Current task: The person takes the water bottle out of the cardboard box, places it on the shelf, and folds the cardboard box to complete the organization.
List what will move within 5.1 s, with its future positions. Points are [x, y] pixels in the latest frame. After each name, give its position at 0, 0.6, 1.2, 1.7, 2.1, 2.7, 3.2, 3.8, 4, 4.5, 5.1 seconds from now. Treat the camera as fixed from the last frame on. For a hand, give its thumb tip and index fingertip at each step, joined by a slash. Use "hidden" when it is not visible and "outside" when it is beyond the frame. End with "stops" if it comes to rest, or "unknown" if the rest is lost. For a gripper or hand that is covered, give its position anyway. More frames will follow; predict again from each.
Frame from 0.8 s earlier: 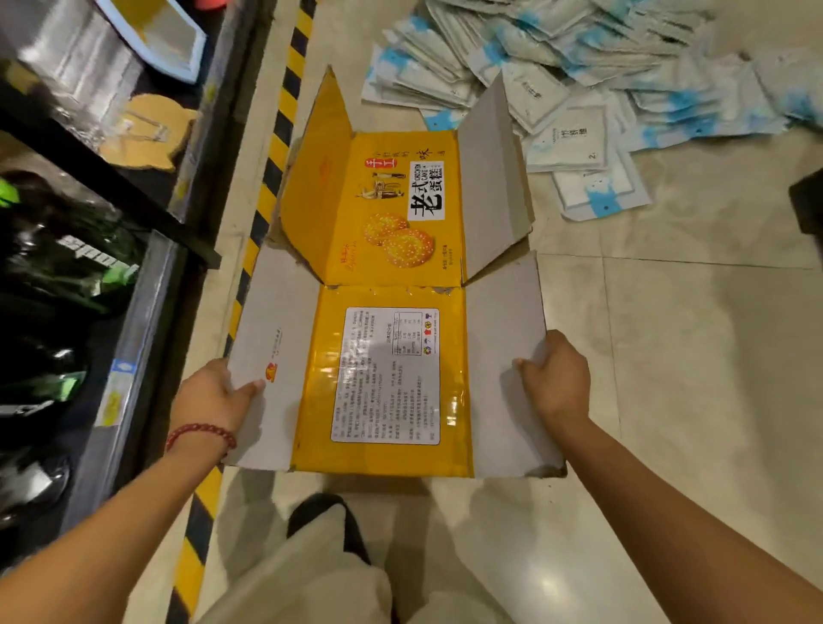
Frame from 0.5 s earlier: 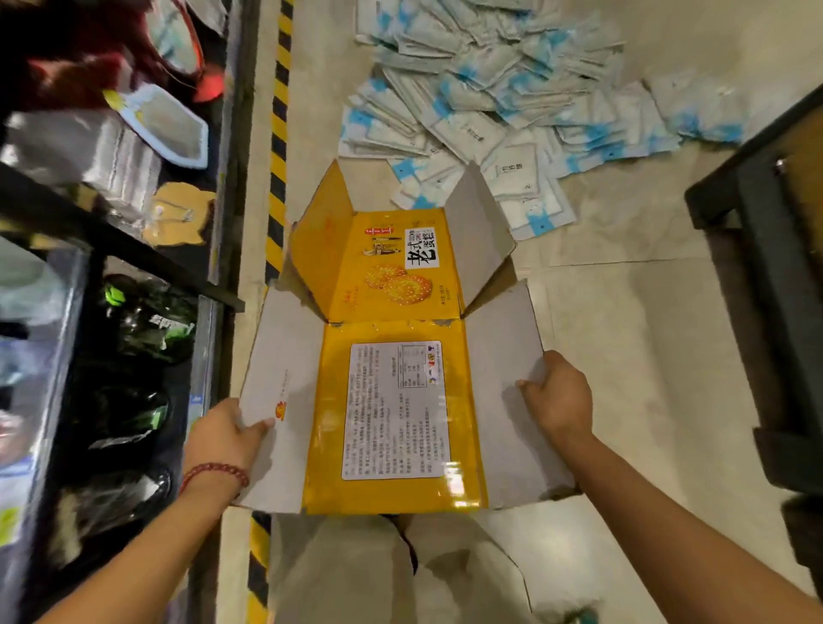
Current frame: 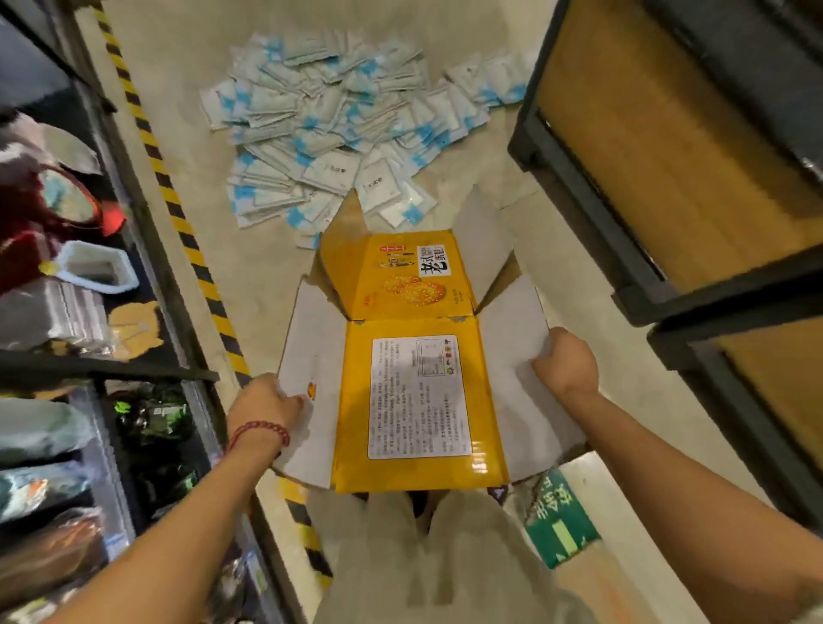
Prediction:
flattened yellow and white cake box: [411, 322] [677, 382] outside outside outside outside outside outside outside outside outside
flattened brown cardboard box: [607, 589] [607, 589] [607, 589] [607, 589] [607, 589] [607, 589] [607, 589] [607, 589] [607, 589] outside outside
left hand: [304, 392]/[289, 396] [546, 329]/[537, 322] [727, 473]/[733, 455] outside outside outside outside [612, 601]/[618, 581] [598, 600]/[623, 575] [604, 616]/[620, 602] outside
right hand: [538, 354]/[544, 347] [775, 516]/[774, 515] outside outside outside outside outside outside outside outside outside

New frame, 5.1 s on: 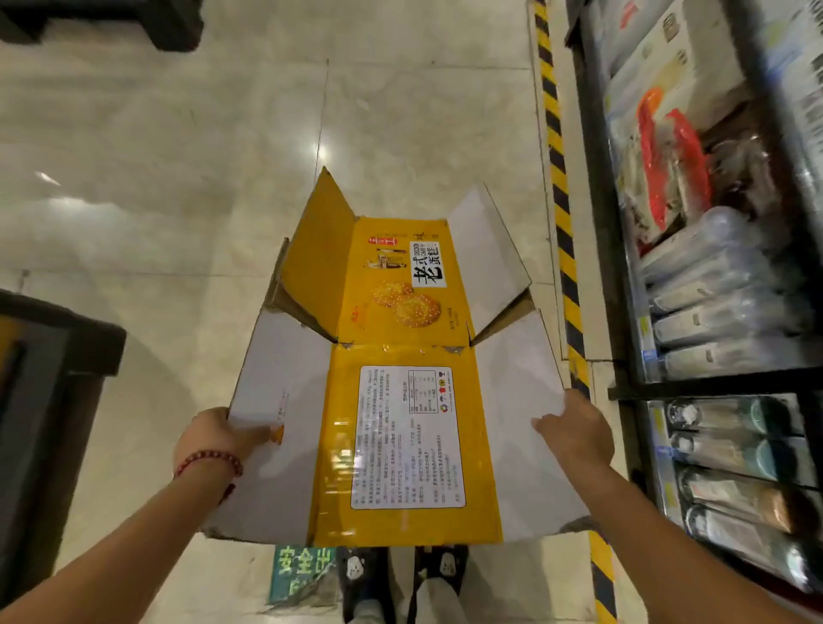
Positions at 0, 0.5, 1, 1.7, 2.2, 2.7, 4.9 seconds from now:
flattened yellow and white cake box: [404, 350] [433, 258] outside outside outside outside outside
flattened brown cardboard box: [504, 318] [637, 190] [714, 5] outside outside outside outside
left hand: [277, 429]/[251, 430] [61, 425]/outside outside outside unknown
right hand: [539, 412]/[551, 410] [809, 407]/[821, 388] outside outside outside outside outside

